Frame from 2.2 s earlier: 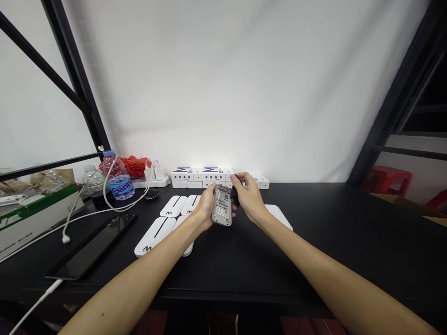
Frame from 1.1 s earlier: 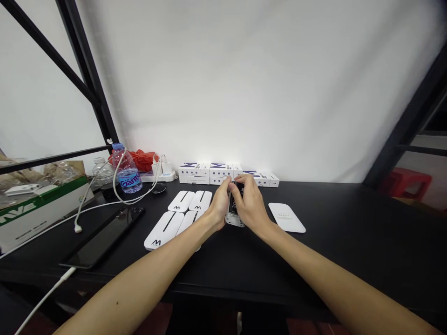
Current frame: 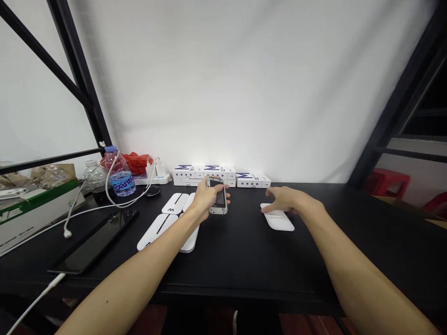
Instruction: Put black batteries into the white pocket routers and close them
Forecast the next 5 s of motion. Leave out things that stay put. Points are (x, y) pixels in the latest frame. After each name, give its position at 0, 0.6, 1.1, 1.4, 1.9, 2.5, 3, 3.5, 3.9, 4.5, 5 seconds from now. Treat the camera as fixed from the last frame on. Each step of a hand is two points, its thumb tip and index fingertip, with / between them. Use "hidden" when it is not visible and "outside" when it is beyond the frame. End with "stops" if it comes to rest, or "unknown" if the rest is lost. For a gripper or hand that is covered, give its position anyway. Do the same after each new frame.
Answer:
white pocket router: (218, 197) (223, 200) (226, 201) (224, 202) (228, 209) (246, 196) (246, 207) (266, 219) (291, 219) (285, 222) (290, 211)
white router back cover: (277, 217) (240, 199) (230, 200) (226, 202) (232, 209) (248, 198) (247, 208) (266, 220) (291, 219) (285, 220) (290, 213)
left hand: (226, 186)/(220, 180) (225, 180)/(220, 182) (224, 178)/(226, 183) (222, 178)/(225, 182) (228, 176)/(241, 183) (248, 195)/(245, 199) (251, 213)/(248, 212) (247, 204)/(239, 203) (207, 217)/(200, 211) (207, 235)/(201, 220) (203, 240)/(192, 227)
right hand: (263, 209)/(267, 198) (235, 193)/(234, 182) (228, 179)/(224, 172) (222, 192)/(218, 177) (223, 190)/(225, 187) (263, 163)/(259, 185) (246, 172)/(258, 191) (246, 188)/(259, 199) (262, 194)/(277, 203) (278, 214)/(290, 219) (293, 217)/(284, 203)

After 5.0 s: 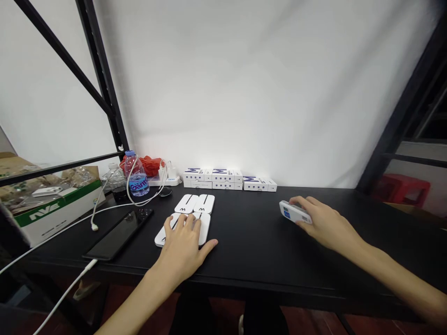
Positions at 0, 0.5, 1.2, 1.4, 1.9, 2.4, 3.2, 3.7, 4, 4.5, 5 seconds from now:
white pocket router: (295, 213) (310, 225) (319, 223) stops
white pocket router: (199, 229) (213, 236) (235, 212) (232, 209) (229, 200) (233, 205) (227, 203) (225, 209) (227, 205) (229, 211) (228, 210)
white router back cover: hidden hidden (237, 213) (232, 210) (230, 202) (233, 206) (229, 203) (227, 209) (229, 205) (245, 212) (287, 227)
left hand: (214, 237)/(202, 226) (219, 248)/(217, 234) (237, 204)/(242, 204) (230, 192)/(239, 199) (231, 183)/(239, 192) (233, 188)/(241, 198) (220, 185)/(228, 193) (221, 190)/(223, 196) unknown
right hand: (298, 219)/(289, 206) (305, 229)/(302, 224) (247, 211)/(243, 196) (234, 206)/(234, 191) (231, 198)/(233, 186) (233, 204)/(237, 192) (231, 212)/(224, 196) (228, 219)/(217, 190) (232, 217)/(217, 193) (237, 211)/(235, 203) (272, 219)/(267, 215)

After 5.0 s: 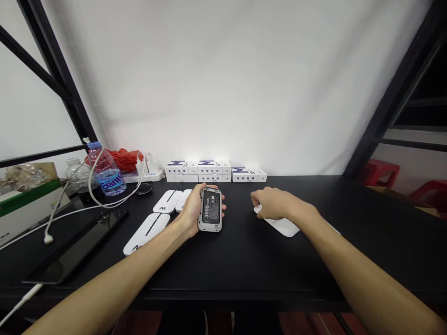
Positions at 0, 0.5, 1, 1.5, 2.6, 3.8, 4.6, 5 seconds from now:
white pocket router: (210, 209) (213, 213) (212, 211) (207, 208) (219, 221) (215, 212) stops
white router back cover: (279, 222) (282, 219) (282, 219) (282, 219) (282, 219) (282, 219) (282, 219) (243, 229)
black battery: (211, 207) (213, 211) (213, 207) (215, 206) (223, 205) (215, 209) stops
left hand: (209, 186)/(218, 188) (212, 185)/(224, 189) (212, 184)/(220, 192) (201, 184)/(209, 189) (220, 187)/(233, 196) (219, 195)/(216, 191) (215, 192)/(213, 191) (214, 196)/(213, 190)
right hand: (263, 213)/(257, 209) (215, 205)/(215, 198) (210, 214)/(209, 195) (210, 209)/(213, 196) (219, 192)/(217, 190) (238, 210)/(241, 192) (246, 183)/(235, 186) (241, 232)/(242, 212)

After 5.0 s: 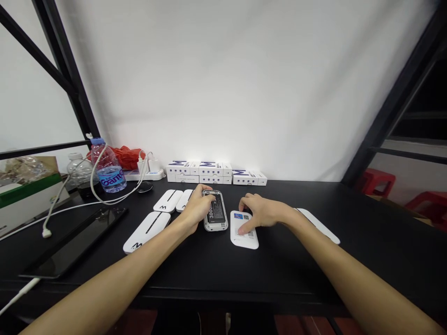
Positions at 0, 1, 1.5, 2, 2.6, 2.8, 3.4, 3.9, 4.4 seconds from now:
white pocket router: (215, 211) (215, 211) (219, 215) (224, 219) (226, 217) (222, 217) (213, 195) (224, 187) (224, 192)
white router back cover: (244, 230) (237, 210) (228, 201) (224, 218) (226, 217) (222, 217) (214, 194) (227, 184) (228, 191)
left hand: (215, 197)/(213, 191) (213, 191)/(214, 192) (214, 191)/(216, 192) (226, 196)/(228, 194) (227, 192)/(226, 195) (224, 189)/(225, 198) (205, 174)/(205, 180) (226, 192)/(224, 186) (222, 182)/(216, 182)
right hand: (241, 234)/(241, 214) (236, 207)/(236, 195) (231, 195)/(234, 188) (223, 209)/(215, 192) (227, 191)/(238, 201) (225, 191)/(237, 202) (216, 198)/(227, 213) (228, 195)/(223, 190) (224, 199)/(224, 193)

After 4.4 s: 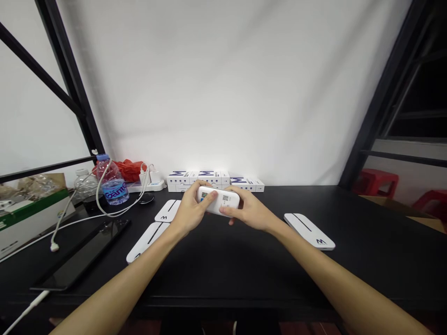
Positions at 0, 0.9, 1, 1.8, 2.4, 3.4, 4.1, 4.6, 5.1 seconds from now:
white pocket router: (219, 201) (220, 205) (223, 200) (233, 208) (279, 232) (274, 223) stops
white pocket router: (182, 210) (182, 210) (182, 210) (182, 210) (192, 222) (187, 206) (200, 210) (202, 214) (202, 213)
white router back cover: hidden hidden hidden hidden hidden (203, 209) (209, 214) (212, 219) (212, 217)
left hand: (218, 191)/(213, 191) (217, 199)/(211, 201) (223, 203)/(216, 200) (208, 213)/(204, 199) (215, 236)/(208, 219) unknown
right hand: (221, 207)/(220, 202) (221, 201)/(221, 200) (226, 192)/(227, 194) (238, 209)/(230, 205) (283, 249)/(275, 235) (209, 222)/(205, 201) (211, 223)/(208, 205) (211, 228)/(212, 213) (212, 225)/(217, 212)

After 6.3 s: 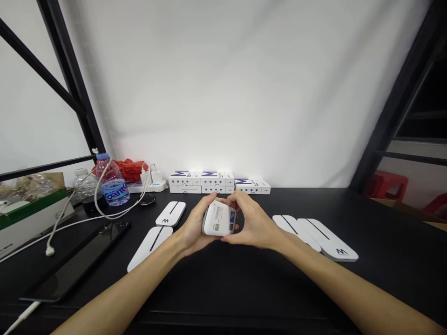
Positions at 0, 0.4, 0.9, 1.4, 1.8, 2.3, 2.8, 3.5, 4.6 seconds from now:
white pocket router: (216, 220) (210, 210) (210, 217) (214, 217) (220, 223) (224, 234) (220, 233) (217, 223) (225, 236)
white router back cover: (220, 220) (225, 223) (265, 234) (273, 241) stops
black battery: hidden (213, 210) (212, 216) (216, 216) (221, 222) (225, 231) (223, 227) (232, 209) (227, 227)
left hand: (216, 192)/(232, 204) (206, 190)/(219, 199) (211, 209)/(209, 200) (217, 204)/(213, 202) (228, 211)/(221, 194) (218, 195)/(223, 200) (221, 196)/(226, 201) (218, 219)/(212, 199) (220, 207)/(226, 209)
right hand: (224, 237)/(229, 210) (231, 221)/(232, 213) (279, 221)/(261, 229) (245, 228)/(240, 224) (224, 226)/(225, 209) (219, 242)/(224, 223) (221, 239)/(219, 215) (233, 206)/(232, 203) (226, 225)/(215, 211)

